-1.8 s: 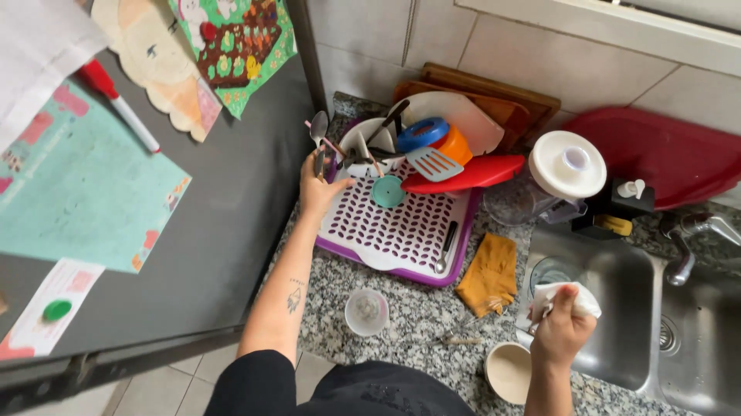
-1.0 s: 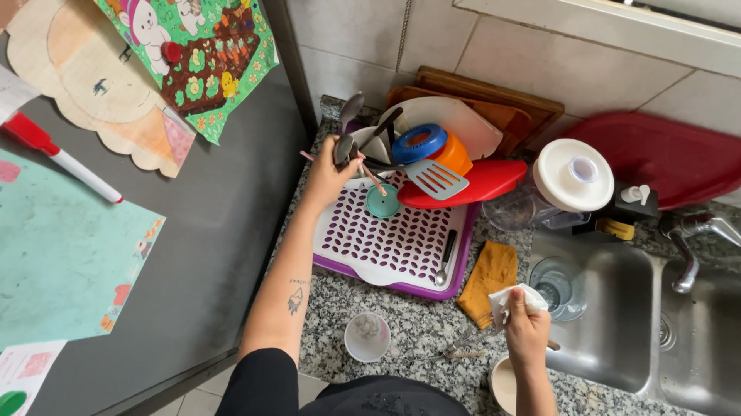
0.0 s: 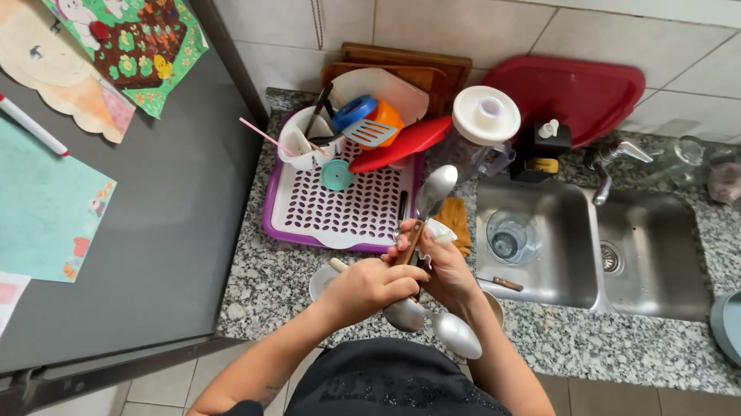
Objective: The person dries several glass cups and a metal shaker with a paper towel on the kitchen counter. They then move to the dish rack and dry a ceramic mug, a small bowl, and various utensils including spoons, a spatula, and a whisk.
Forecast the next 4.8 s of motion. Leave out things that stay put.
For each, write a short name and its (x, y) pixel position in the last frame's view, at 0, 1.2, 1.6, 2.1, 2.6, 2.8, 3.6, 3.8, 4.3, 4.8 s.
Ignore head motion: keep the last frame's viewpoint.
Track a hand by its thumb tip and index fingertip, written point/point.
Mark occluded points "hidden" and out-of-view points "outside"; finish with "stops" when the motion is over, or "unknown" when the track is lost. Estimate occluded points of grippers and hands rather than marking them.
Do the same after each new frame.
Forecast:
white paper towel: (439, 232) (359, 122) (322, 90) (340, 234) (321, 164) (305, 153) (394, 257) (400, 260) (372, 149) (473, 195)
bunch of spoons and cutlery: (415, 268) (293, 296) (250, 262) (290, 240) (260, 256) (242, 265) (332, 309) (309, 298) (255, 271) (288, 294)
gray slotted spatula: (359, 134) (359, 134) (359, 134) (359, 134) (359, 134) (359, 134) (359, 134) (359, 134) (343, 131) (396, 173)
table knife: (318, 106) (318, 106) (312, 109) (305, 169) (270, 241) (250, 246) (342, 288) hidden hidden hidden
peach straw: (321, 150) (321, 150) (321, 150) (321, 150) (321, 150) (297, 149) (374, 198) (328, 169) stops
black straw: hidden hidden hidden hidden hidden hidden (375, 199) (373, 199) (322, 192) (322, 192)
left hand: (413, 284)/(413, 287) (326, 293)/(320, 302) (260, 249)/(267, 254) (297, 213)/(313, 208) (272, 235)/(283, 232) (254, 246)/(264, 242) (352, 309)/(360, 295) (334, 305)/(336, 300) (284, 266)/(281, 265) (312, 289)/(314, 289)
right hand: (425, 228)/(404, 224) (342, 118)/(341, 116) (339, 89)/(332, 90) (333, 209)/(328, 209) (307, 175)/(322, 132) (291, 146)/(294, 141) (397, 246)/(387, 234) (417, 249)/(388, 226) (376, 129)/(365, 124) (449, 188)/(460, 194)

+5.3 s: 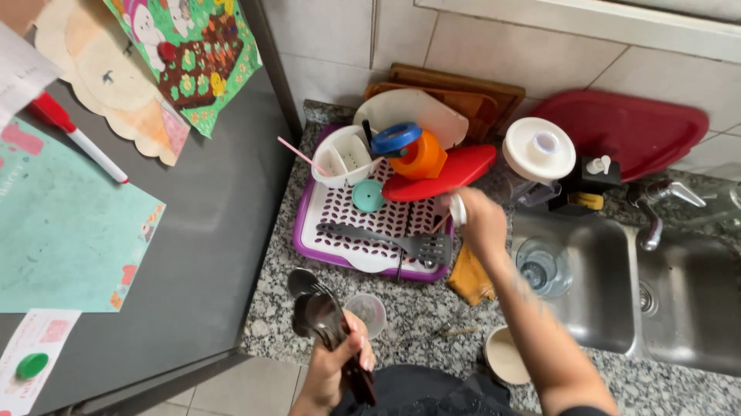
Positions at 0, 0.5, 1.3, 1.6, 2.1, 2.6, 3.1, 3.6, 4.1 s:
white paper towel: (457, 210) (422, 122) (411, 158) (409, 192) (413, 220) (353, 125) (429, 300) (450, 323) (458, 225)
bunch of spoons and cutlery: (332, 335) (304, 343) (321, 305) (325, 277) (334, 256) (301, 279) (374, 251) (308, 305) (283, 337)
gray slotted spatula: (396, 242) (396, 242) (396, 242) (396, 242) (396, 242) (396, 242) (396, 242) (396, 242) (379, 229)
blue round juicer strainer: (396, 138) (395, 110) (393, 236) stops
table knife: hidden hidden (326, 276) (332, 251) hidden hidden hidden hidden hidden
black-handled knife: hidden (385, 155) (388, 154) (385, 167) (348, 262) (320, 287) (392, 250) (332, 323) (306, 357)
slim black-handled utensil: (368, 133) (368, 133) (368, 133) (368, 133) (368, 133) (362, 138) (399, 244) hidden hidden
left hand: (361, 334)/(357, 336) (329, 338)/(327, 316) (336, 296)/(343, 286) (343, 269)/(347, 259) (353, 253)/(357, 254) (317, 270)/(319, 263) (387, 259)/(400, 250) (337, 308)/(325, 289) (308, 343)/(297, 323)
right hand: (454, 200)/(447, 199) (432, 108)/(422, 100) (403, 166)/(409, 133) (400, 180)/(397, 167) (402, 212)/(393, 195) (357, 130)/(360, 125) (418, 275)/(419, 268) (435, 322)/(437, 333) (444, 221)/(447, 229)

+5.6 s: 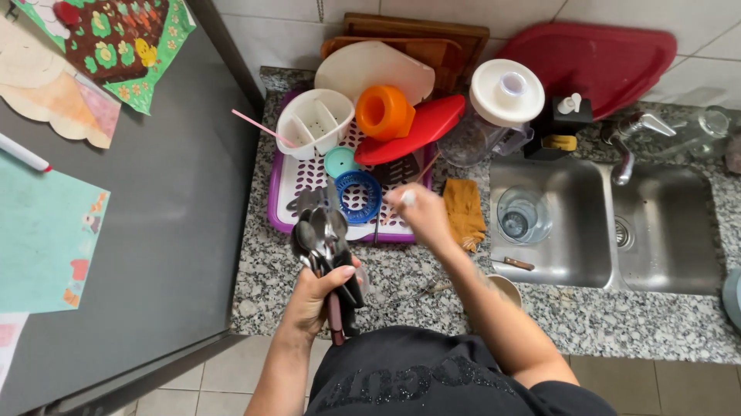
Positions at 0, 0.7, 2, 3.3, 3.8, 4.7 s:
white paper towel: (406, 199) (501, 183) hidden (276, 91) (460, 332) hidden
bunch of spoons and cutlery: (328, 260) (289, 251) (299, 335) (243, 341) (326, 304) (336, 286)
gray slotted spatula: (370, 180) (437, 175) (299, 281) (232, 294) (334, 255) (346, 238)
black-handled knife: (346, 272) (304, 260) hidden hidden hidden hidden
pink straw: (262, 127) (262, 127) (262, 127) (272, 73) (443, 313) (365, 340)
peach straw: (425, 170) (425, 170) (423, 173) (263, 64) (469, 274) (374, 295)
black straw: (377, 224) (377, 224) (377, 224) (203, 23) (486, 256) (395, 288)
left hand: (359, 273)/(355, 262) (311, 257)/(317, 251) (327, 349)/(339, 335) (274, 342)/(276, 319) (354, 325)/(359, 296) (352, 322)/(360, 286)
right hand: (381, 195)/(388, 199) (489, 175)/(493, 179) (418, 190)/(403, 186) (257, 87)/(266, 93) (453, 290)/(438, 307) (458, 291)/(449, 282)

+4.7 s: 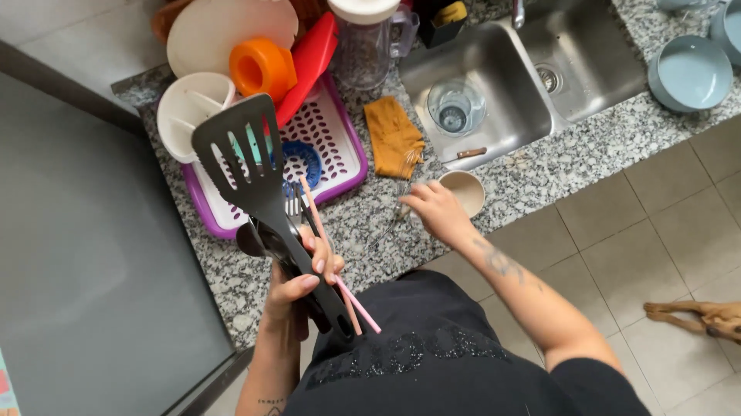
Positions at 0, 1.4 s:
bunch of spoons and cutlery: (284, 257) outside
gray slotted spatula: (269, 208) outside
pink straw: (346, 291) outside
peach straw: (325, 246) outside
metal whisk: (405, 213) outside
left hand: (316, 281)/(309, 245) outside
right hand: (416, 204)/(404, 201) outside

